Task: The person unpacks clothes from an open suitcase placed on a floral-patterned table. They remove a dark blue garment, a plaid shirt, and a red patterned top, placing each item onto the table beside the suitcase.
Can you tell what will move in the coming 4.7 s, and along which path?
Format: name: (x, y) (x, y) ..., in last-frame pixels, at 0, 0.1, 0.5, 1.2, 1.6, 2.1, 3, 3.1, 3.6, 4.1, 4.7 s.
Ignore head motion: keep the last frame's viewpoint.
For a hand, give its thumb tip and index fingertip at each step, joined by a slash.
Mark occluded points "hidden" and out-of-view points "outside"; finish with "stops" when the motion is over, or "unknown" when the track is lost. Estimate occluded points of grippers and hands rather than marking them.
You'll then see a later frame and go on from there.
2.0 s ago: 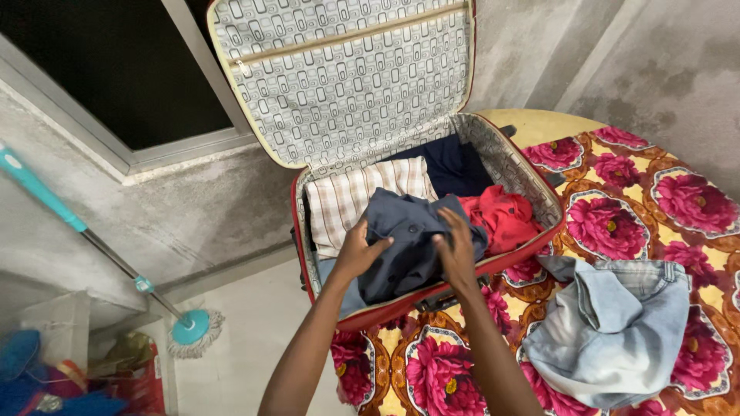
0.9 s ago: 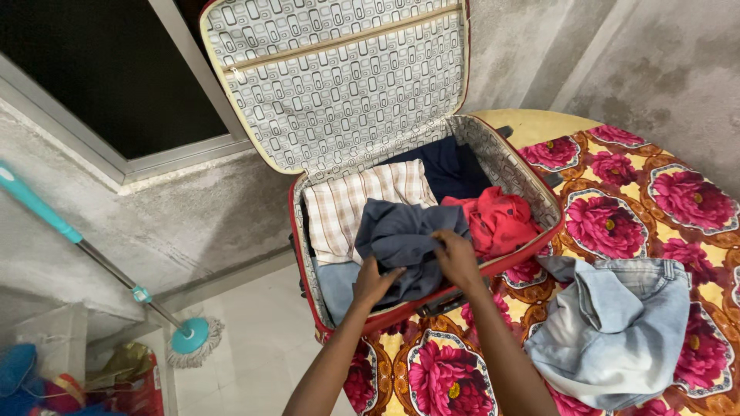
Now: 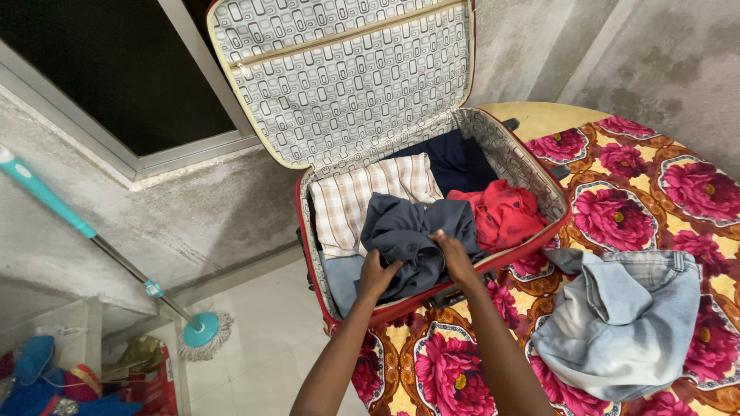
dark blue-gray shirt: (414, 238) (414, 239) (414, 237) (414, 239) (421, 228) (410, 234) (429, 244) (409, 226) (360, 188) (431, 228) (382, 199)
left hand: (402, 262)/(385, 250) (401, 262)/(386, 248) (401, 261)/(384, 250) (380, 251)/(369, 245) (354, 244)/(345, 237) (343, 249)/(342, 242) (421, 246)/(417, 232) (403, 229)/(400, 215) (321, 179)/(323, 166) (412, 262)/(412, 240) (361, 206)/(351, 190)
right hand: (442, 232)/(427, 240) (435, 235)/(424, 240) (433, 237)/(426, 242) (453, 217)/(453, 214) (487, 188)/(492, 173) (463, 199)/(464, 199) (404, 191)/(401, 187) (428, 187)/(429, 172) (458, 210)/(455, 194) (465, 201)/(452, 189) (451, 237)/(451, 223)

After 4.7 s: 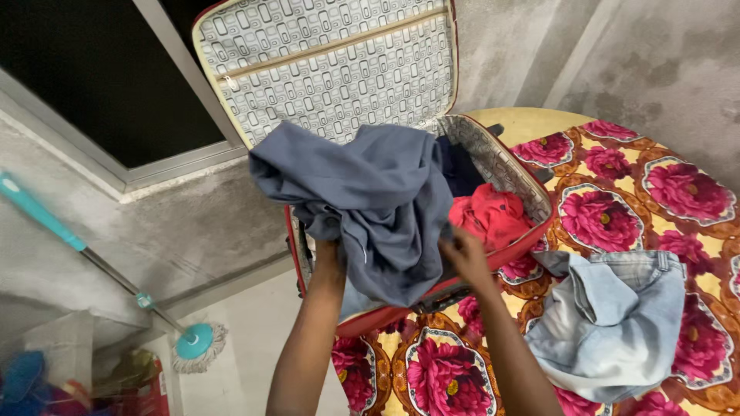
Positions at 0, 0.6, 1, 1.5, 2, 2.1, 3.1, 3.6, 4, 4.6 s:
dark blue-gray shirt: (368, 206) (406, 224) (424, 240) (418, 240) (410, 256) (413, 258) (733, 252) (648, 258) (640, 259) (606, 275)
white and beige plaid shirt: (327, 202) (327, 202) (327, 202) (327, 202) (327, 202) (327, 202) (327, 202) (327, 202) (327, 202) (399, 187)
left hand: (347, 213)/(338, 198) (356, 235)/(345, 199) (379, 249)/(370, 205) (365, 230)/(355, 201) (404, 264)/(402, 237) (408, 263)/(406, 237) (614, 217)/(606, 178) (558, 291)/(553, 263) (558, 299)/(557, 268) (407, 238)/(402, 228)
right hand: (437, 241)/(437, 228) (496, 223)/(480, 209) (445, 249)/(455, 224) (467, 219)/(451, 212) (450, 230)/(460, 217) (455, 235)/(465, 219) outside (575, 307)/(603, 297) (579, 307)/(605, 297) (425, 241)/(425, 233)

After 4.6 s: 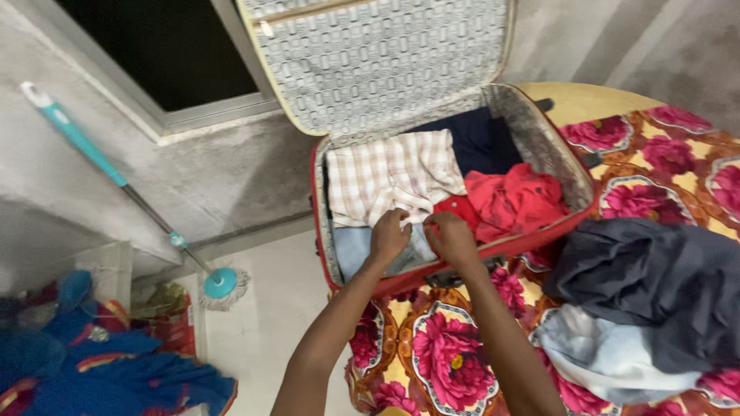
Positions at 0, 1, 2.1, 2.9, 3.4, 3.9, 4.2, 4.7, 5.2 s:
white and beige plaid shirt: (393, 177) (382, 200) (378, 205) (380, 204) (384, 210) (383, 204) (382, 206) (386, 206) (414, 251)
left hand: (411, 224)/(407, 213) (403, 246)/(393, 244) (393, 240)/(389, 238) (374, 233)/(372, 230) (399, 237)/(395, 228) (395, 234)/(392, 230) (395, 237)/(391, 235) (396, 233)/(393, 232) (398, 204)/(397, 205)
right hand: (429, 228)/(429, 220) (417, 228)/(412, 208) (402, 245)/(401, 236) (427, 224)/(425, 211) (420, 231)/(428, 237) (403, 240)/(404, 225) (402, 243)/(400, 220) (410, 233)/(411, 227) (414, 209)/(413, 202)

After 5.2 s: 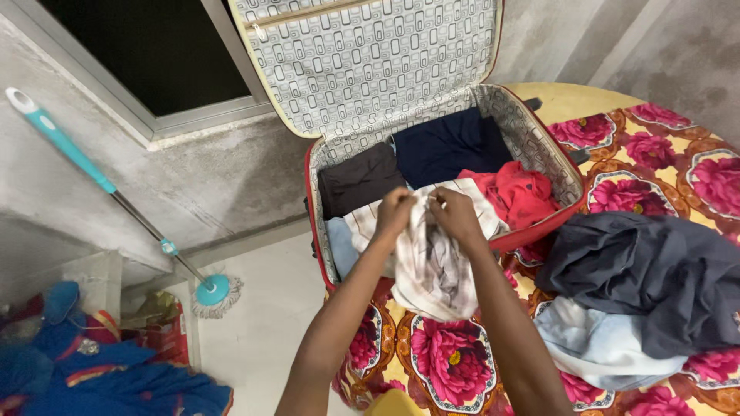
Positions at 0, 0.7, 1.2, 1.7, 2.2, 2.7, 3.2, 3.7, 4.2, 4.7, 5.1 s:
white and beige plaid shirt: (425, 245) (420, 223) stops
left hand: (416, 196)/(414, 197) (416, 224)/(412, 222) (413, 228)/(412, 228) (413, 231)/(413, 229) (414, 231)/(414, 230) (406, 226)/(405, 224) (420, 227)/(409, 208) (419, 228)/(415, 226) (414, 233)/(409, 230) stops
right hand: (432, 201)/(431, 195) (424, 227)/(426, 217) (421, 233)/(424, 224) (425, 233)/(424, 227) (426, 234)/(425, 226) (433, 229)/(433, 225) (444, 216)/(441, 214) (434, 226)/(431, 216) (424, 235)/(425, 228) stops

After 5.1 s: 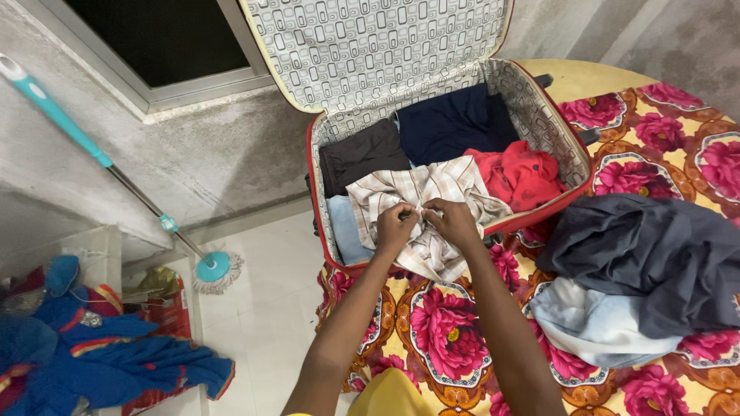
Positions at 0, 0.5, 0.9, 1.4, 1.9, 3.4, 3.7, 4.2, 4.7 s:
white and beige plaid shirt: (424, 208) (423, 207) (422, 207) (424, 211) (422, 213) (426, 213) (426, 214) (430, 217) (427, 224)
left hand: (417, 213)/(415, 211) (417, 213)/(415, 211) (418, 213)/(418, 215) (399, 207)/(399, 209) (398, 210)/(387, 190) (415, 219)/(414, 218) (415, 221)/(415, 219) (413, 211)/(397, 192) (401, 210)/(404, 209)
right hand: (424, 214)/(426, 206) (427, 212)/(427, 205) (428, 213)/(428, 207) (446, 200)/(437, 195) (432, 208)/(441, 212) (423, 217)/(424, 211) (428, 220)/(426, 216) (439, 205)/(443, 215) (426, 219)/(419, 203)

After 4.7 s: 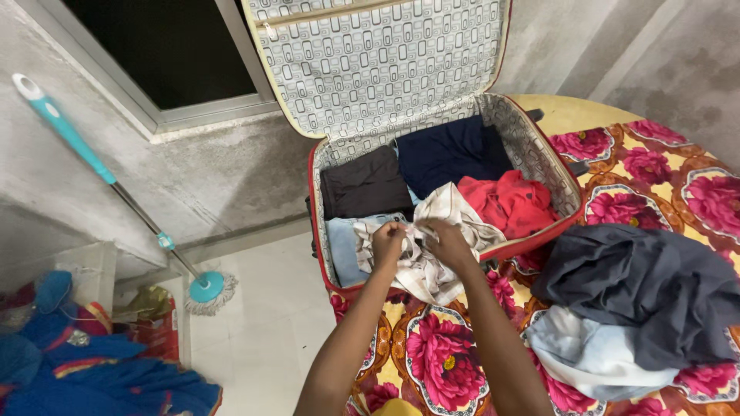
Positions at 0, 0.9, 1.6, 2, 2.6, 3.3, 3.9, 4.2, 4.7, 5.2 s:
white and beige plaid shirt: (428, 243) (429, 244) (430, 245) (428, 242) (430, 242) (434, 240) (435, 242) (431, 239) (426, 240) (423, 226)
left hand: (403, 228)/(405, 227) (409, 233)/(407, 228) (415, 234)/(413, 234) (413, 237)/(406, 238) (419, 240)/(415, 237) (419, 235)/(415, 235) (417, 239)/(408, 230) (400, 231)/(399, 227) (409, 214)/(402, 216) (425, 160)/(421, 166)
right hand: (427, 238)/(421, 222) (426, 235)/(429, 235) (421, 238)/(424, 231) (423, 237)/(425, 230) (425, 239)/(424, 232) (430, 238)/(426, 231) (429, 240)/(426, 235) (444, 224)/(439, 221) (435, 221)/(440, 219) (426, 198)/(433, 190)

